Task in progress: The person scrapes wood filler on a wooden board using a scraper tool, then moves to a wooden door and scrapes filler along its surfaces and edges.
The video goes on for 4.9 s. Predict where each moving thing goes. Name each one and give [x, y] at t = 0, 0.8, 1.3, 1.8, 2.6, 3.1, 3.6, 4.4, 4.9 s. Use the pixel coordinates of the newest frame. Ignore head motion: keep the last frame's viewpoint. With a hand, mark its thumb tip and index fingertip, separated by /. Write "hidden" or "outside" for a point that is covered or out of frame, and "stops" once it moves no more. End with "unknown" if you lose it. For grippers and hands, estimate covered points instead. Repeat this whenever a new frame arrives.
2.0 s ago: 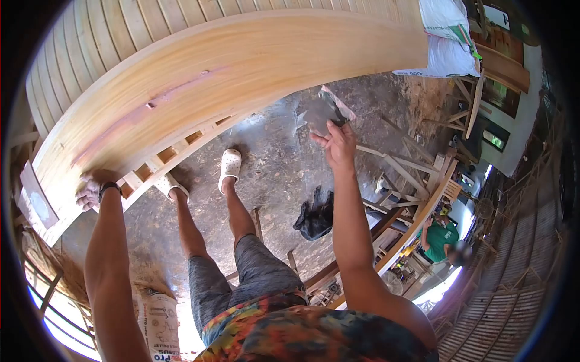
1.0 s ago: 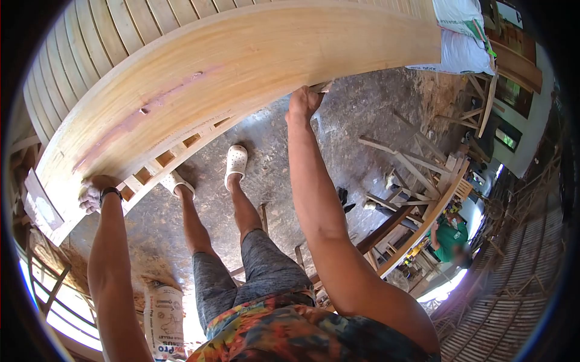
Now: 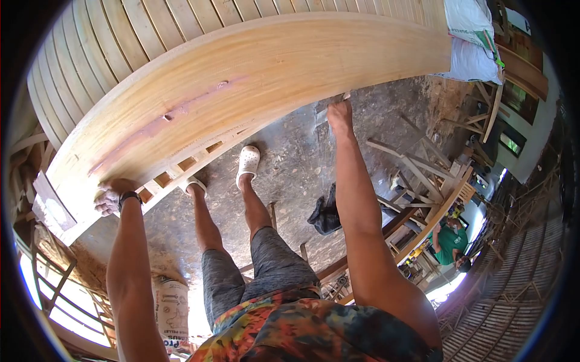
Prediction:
dark flat metal scraper: [336, 99] [348, 91] [347, 92] [338, 94] [321, 111] [322, 104] [337, 117] [350, 101] [310, 109]
right hand: [332, 99]/[331, 95] [331, 90]/[333, 85] [330, 88]/[336, 76] [332, 95]/[338, 86] [327, 113]/[324, 105] [329, 99]/[325, 95] [346, 112]/[346, 111] [356, 95]/[355, 92] [312, 106]/[308, 92]

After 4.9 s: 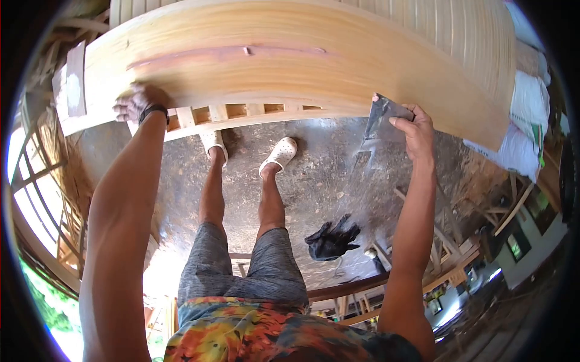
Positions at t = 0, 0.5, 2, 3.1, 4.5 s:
dark flat metal scraper: [388, 119] [312, 61] [333, 66] hidden [285, 53]
right hand: [392, 117]/[392, 103] [327, 72]/[314, 55] [329, 81]/[318, 64] [296, 83]/[287, 69] [296, 71]/[281, 49]

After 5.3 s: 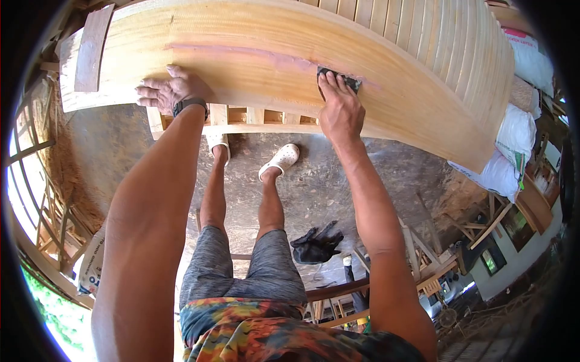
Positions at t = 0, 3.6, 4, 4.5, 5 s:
dark flat metal scraper: [338, 84] [364, 54] [326, 58] stops
left hand: [171, 65]/[142, 83] [216, 93]/[194, 98] [217, 93]/[195, 96] unknown
right hand: [331, 93]/[325, 74] [376, 49]/[365, 53] [339, 45]/[329, 65] [333, 42]/[326, 63] [339, 56]/[325, 59]

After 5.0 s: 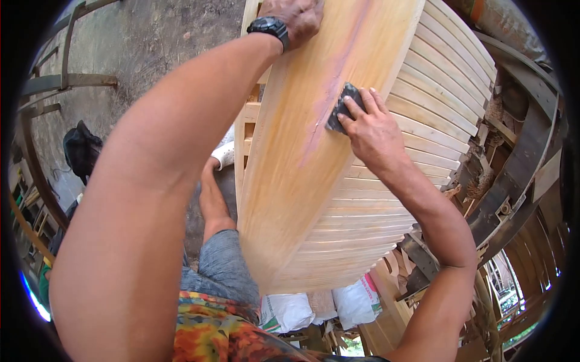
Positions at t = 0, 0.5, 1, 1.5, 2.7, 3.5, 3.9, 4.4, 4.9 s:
dark flat metal scraper: [345, 109] [353, 90] [367, 137] [315, 177] [173, 256] [97, 270] [124, 289] [160, 340] [169, 324]
thin reddish-brown filler mixing board: hidden hidden hidden hidden outside [259, 307] [235, 320] [243, 321] [213, 324]
right hand: [351, 126]/[343, 112] [367, 108]/[347, 97] [378, 137]/[379, 138] [317, 188]/[323, 179] [175, 264]/[191, 262] [95, 272]/[98, 268] [121, 294]/[124, 288] [157, 342]/[160, 339] [167, 325]/[168, 324]

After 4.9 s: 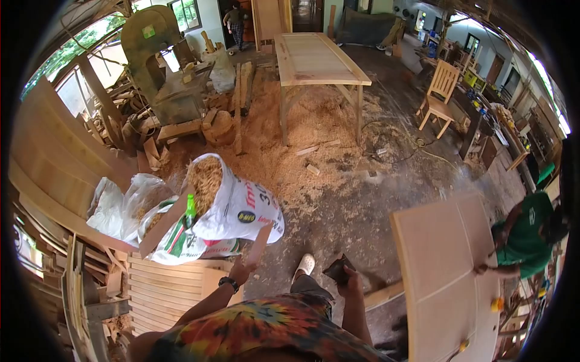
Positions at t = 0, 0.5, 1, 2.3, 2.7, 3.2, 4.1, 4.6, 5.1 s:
dark flat metal scraper: [339, 270] [369, 168] [367, 120] [285, 67] [277, 59] [273, 49] [275, 48] [280, 50] [280, 49]
thin reddish-brown filler mixing board: [259, 244] [294, 175] [322, 109] [227, 72] [200, 77] [196, 79] hidden hidden hidden
left hand: [255, 266]/[237, 254] [291, 188]/[274, 184] [316, 117]/[304, 111] [230, 81]/[217, 76] [202, 83]/[192, 79] [210, 85]/[205, 84] [261, 53]/[260, 56] [276, 54]/[276, 54] [276, 51]/[276, 51]
right hand: [345, 264]/[342, 260] [373, 164]/[370, 164] [370, 116]/[366, 116] [285, 63]/[284, 66] [278, 56]/[278, 58] [275, 46]/[274, 48] [274, 49]/[277, 48] stops

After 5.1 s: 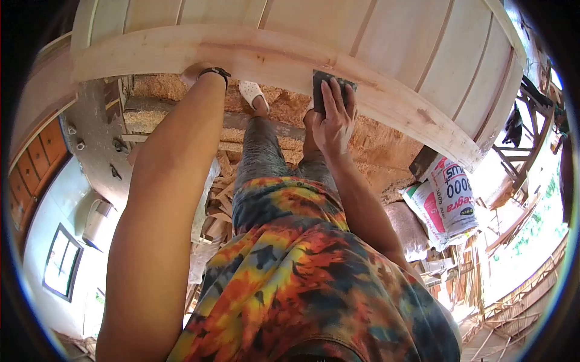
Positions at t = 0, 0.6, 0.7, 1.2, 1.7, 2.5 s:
right hand: [322, 110]/[325, 82] [323, 103]/[324, 75] [323, 105]/[323, 76] [324, 104]/[324, 79] [343, 111]/[338, 83] [331, 106]/[335, 79]

